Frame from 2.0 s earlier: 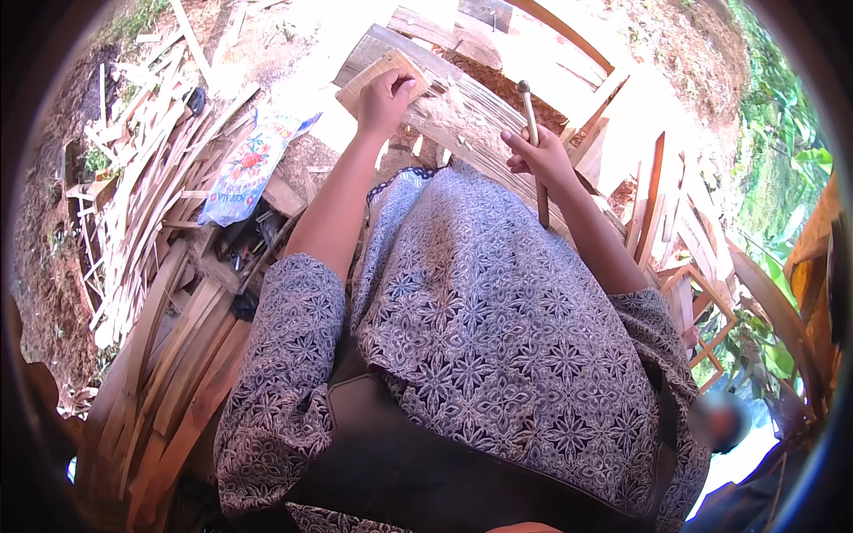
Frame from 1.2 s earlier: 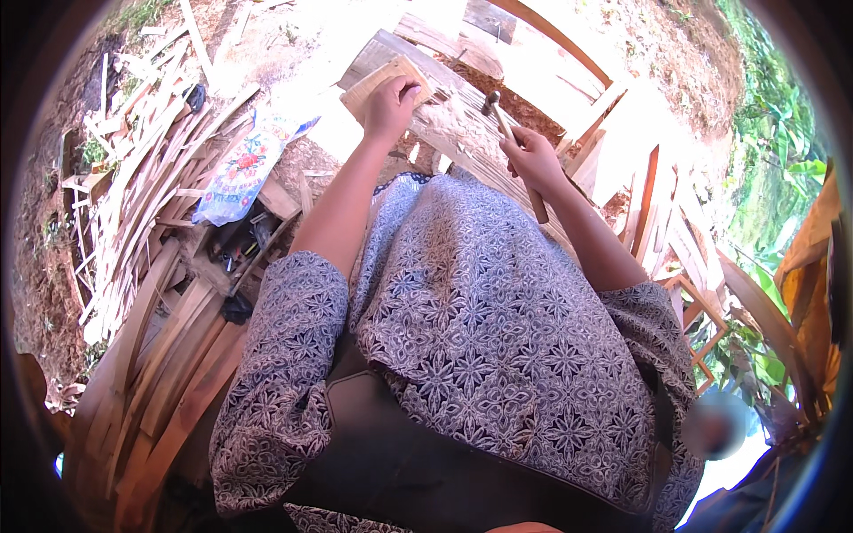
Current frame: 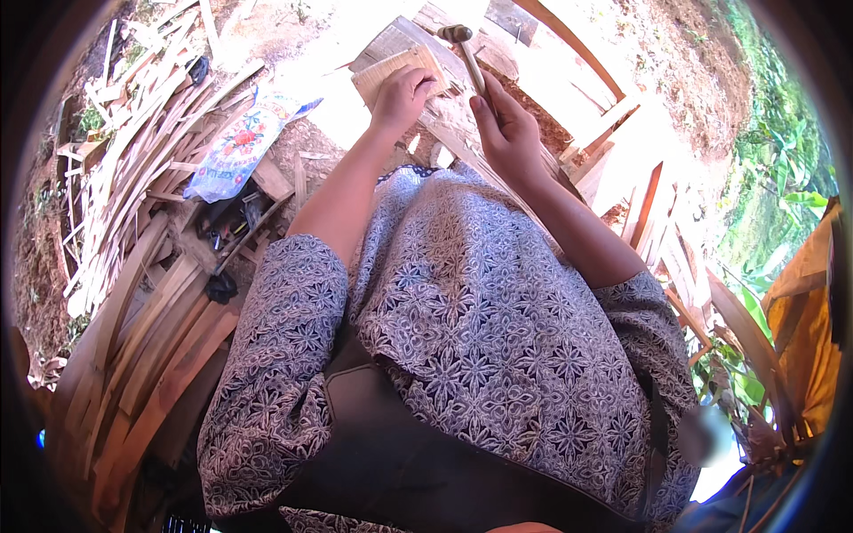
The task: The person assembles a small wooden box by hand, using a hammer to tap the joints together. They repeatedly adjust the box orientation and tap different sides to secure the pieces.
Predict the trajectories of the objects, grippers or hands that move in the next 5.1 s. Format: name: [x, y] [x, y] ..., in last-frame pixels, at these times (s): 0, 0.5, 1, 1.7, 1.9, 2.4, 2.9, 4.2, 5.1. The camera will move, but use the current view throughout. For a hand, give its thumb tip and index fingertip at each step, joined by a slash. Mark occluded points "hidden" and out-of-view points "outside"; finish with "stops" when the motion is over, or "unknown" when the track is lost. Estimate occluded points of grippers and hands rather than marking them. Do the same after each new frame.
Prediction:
small wooden box: [399, 80] [398, 81] [398, 78] [396, 79] [401, 79] [406, 80] [435, 66] [443, 63] [442, 63]
wooden-handled hammer: [475, 72] [465, 98] [473, 76] [466, 88] [469, 98] [471, 106] [504, 77] [514, 62] [533, 68]
left hand: [433, 81]/[429, 77] [434, 82]/[434, 78] [431, 82]/[430, 77] [432, 83]/[429, 77] [418, 102]/[403, 56] [414, 104]/[401, 51] [440, 91]/[425, 40] [447, 88]/[431, 37] [449, 88]/[433, 37]
right hand: [470, 102]/[473, 77] [470, 115]/[472, 90] [472, 104]/[478, 75] [469, 118]/[474, 94] [473, 126]/[475, 100] [475, 122]/[478, 94] [504, 99]/[509, 72] [511, 91]/[523, 59] [523, 92]/[519, 75]

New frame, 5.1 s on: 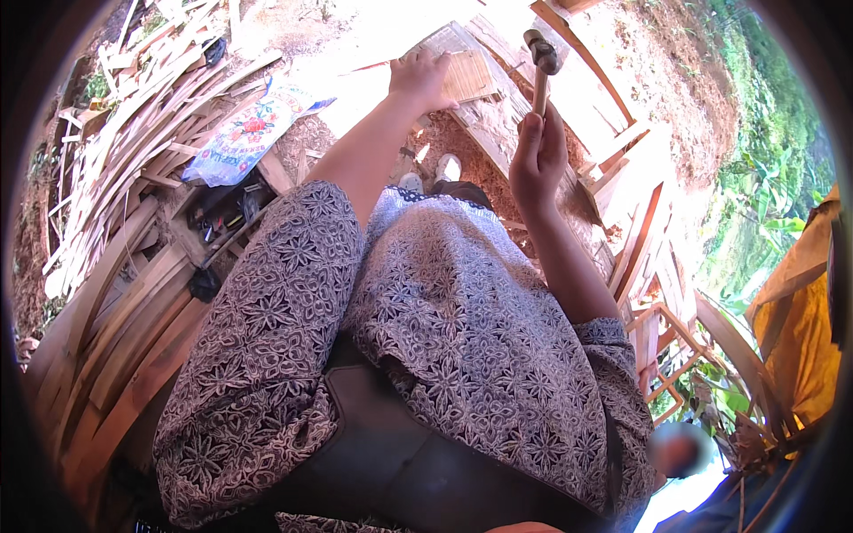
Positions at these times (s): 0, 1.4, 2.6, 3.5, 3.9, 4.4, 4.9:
wooden-handled hammer: [540, 93] [515, 96] [533, 99] [515, 102] [520, 96] [548, 101] [512, 105]
left hand: [454, 104]/[445, 51] [455, 100]/[447, 47] [458, 97]/[446, 43] [465, 98]/[454, 44] stops
right hand: [528, 116]/[526, 99] [509, 116]/[508, 108] [539, 109]/[506, 103] [517, 108]/[516, 139] [521, 106]/[515, 133] [547, 110]/[526, 136] [514, 115]/[516, 141]

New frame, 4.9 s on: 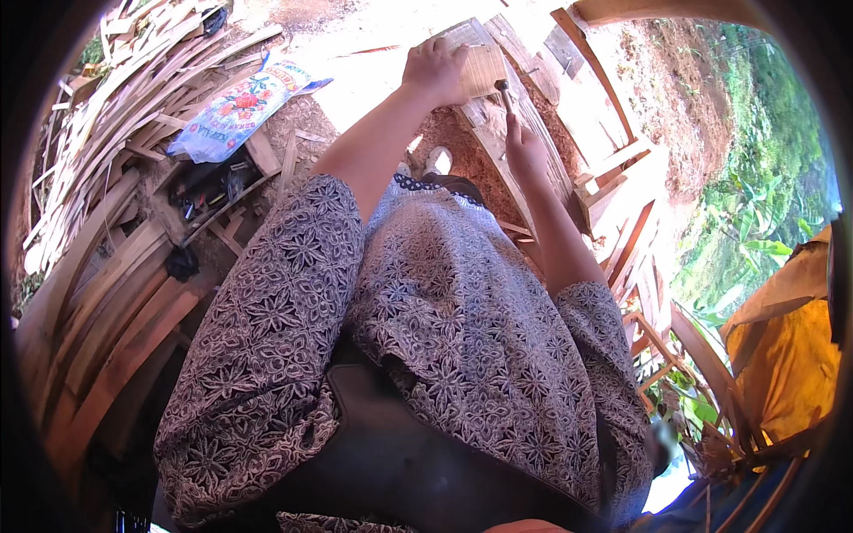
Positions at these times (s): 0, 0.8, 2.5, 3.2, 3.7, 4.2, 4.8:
wooden-handled hammer: [509, 111] [513, 117] [509, 117] [519, 119] [558, 120] [518, 113] [508, 115]
right hand: [511, 120]/[509, 146] [515, 128]/[510, 148] [525, 128]/[512, 153] [523, 129]/[511, 158] [549, 120]/[518, 146] [523, 119]/[513, 152] [509, 115]/[501, 150]

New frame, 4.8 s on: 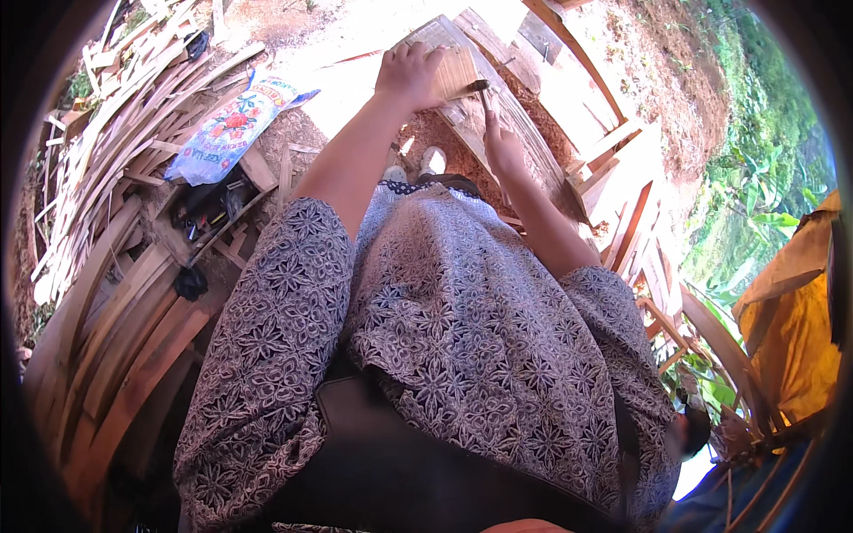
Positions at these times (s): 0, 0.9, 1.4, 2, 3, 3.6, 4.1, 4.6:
small wooden box: [435, 77] [422, 77] [408, 78] [405, 84] [398, 84] [394, 91] [390, 79] [386, 86]
wooden-handled hammer: [486, 112] [485, 100] [479, 92] [467, 98] [510, 121] [508, 141] [513, 147] [512, 150]
left hand: [441, 104]/[439, 49] [422, 101]/[420, 47] [411, 102]/[410, 47] [407, 105]/[409, 50] [389, 118]/[407, 62] [389, 123]/[404, 67] [426, 111]/[435, 52] [422, 109]/[417, 57]
right hand: [488, 112]/[484, 148] [485, 108]/[482, 141] [481, 101]/[476, 138] [466, 106]/[469, 140] [515, 120]/[509, 155] [513, 139]/[505, 173] [516, 145]/[505, 177] [516, 147]/[506, 177]

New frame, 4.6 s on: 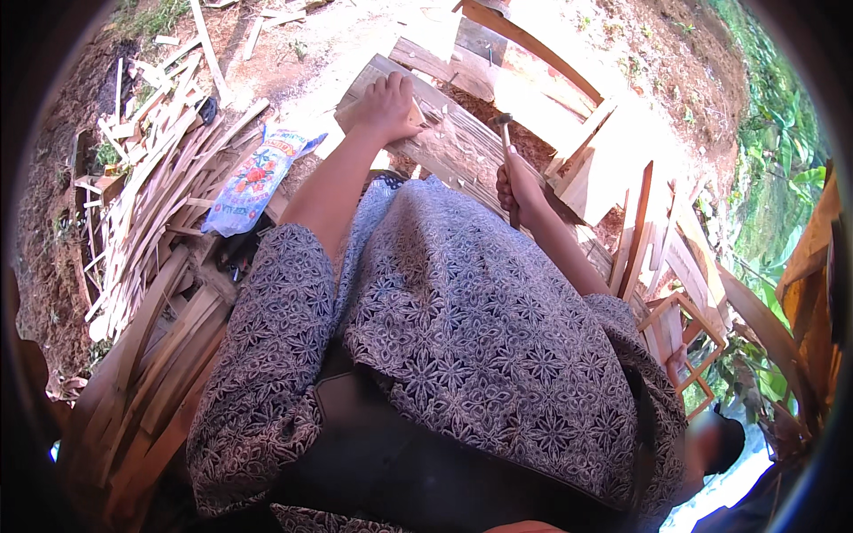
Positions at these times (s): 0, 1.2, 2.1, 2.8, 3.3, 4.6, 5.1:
small wooden box: [380, 115] [420, 149] [452, 107] [457, 114] [448, 135] [379, 137] [396, 143]
wooden-handled hammer: [508, 152] [468, 146] [465, 50] [480, 60] [508, 107] [365, 74] [518, 125]
left hand: [418, 129]/[402, 82] [411, 141]/[381, 136] [449, 132]/[448, 134] [444, 141]/[441, 145] [432, 162]/[438, 102] [409, 154]/[359, 112] [425, 127]/[366, 108]
right hand: [512, 148]/[507, 180] [448, 171]/[471, 165] [452, 74]/[469, 67] [463, 80]/[482, 79] [484, 113]/[498, 124] [344, 97]/[357, 94] [491, 122]/[503, 132]

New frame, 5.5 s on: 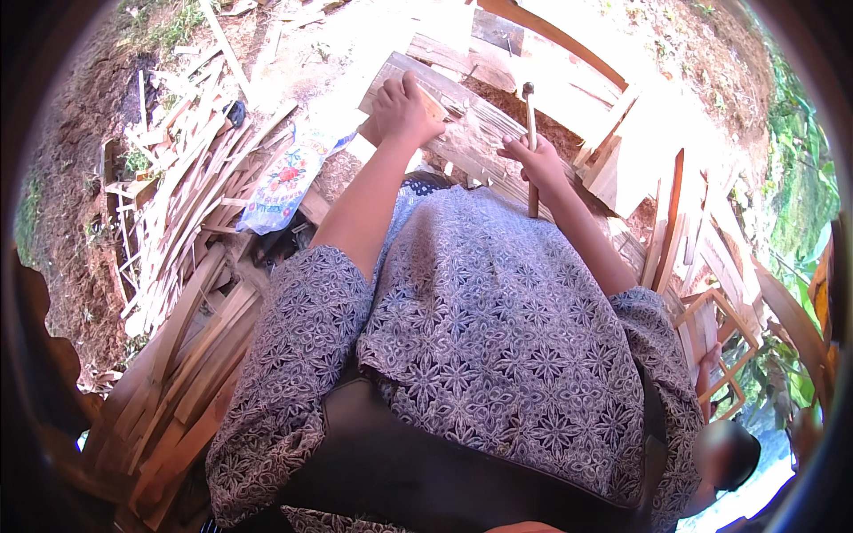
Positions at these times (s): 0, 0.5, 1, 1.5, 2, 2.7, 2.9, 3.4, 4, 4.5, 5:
small wooden box: [403, 117] [405, 123] [416, 140] [410, 130] [396, 135] [426, 118] [433, 103] [438, 104] [436, 115] [414, 107] [400, 101]
wooden-handled hammer: [532, 131] [528, 134] [533, 136] [527, 142] [512, 132] [522, 139] [513, 126] [502, 139] [479, 117] [490, 122] [467, 116]
left hand: [435, 124]/[410, 73] [438, 127]/[403, 85] [440, 133]/[404, 93] [442, 132]/[412, 93] [379, 99]/[393, 95] [427, 108]/[415, 88] [432, 98]/[425, 76] [429, 95]/[424, 66] [406, 113]/[399, 104] [386, 84]/[383, 90] [382, 77]/[378, 71]
right hand: [505, 138]/[523, 147] [501, 142]/[521, 153] [509, 143]/[526, 153] [503, 151]/[523, 161] [488, 141]/[505, 151] [507, 148]/[511, 155] [504, 136]/[506, 132] [493, 150]/[492, 150] [474, 122]/[468, 118] [480, 127]/[477, 124] [462, 132]/[466, 126]

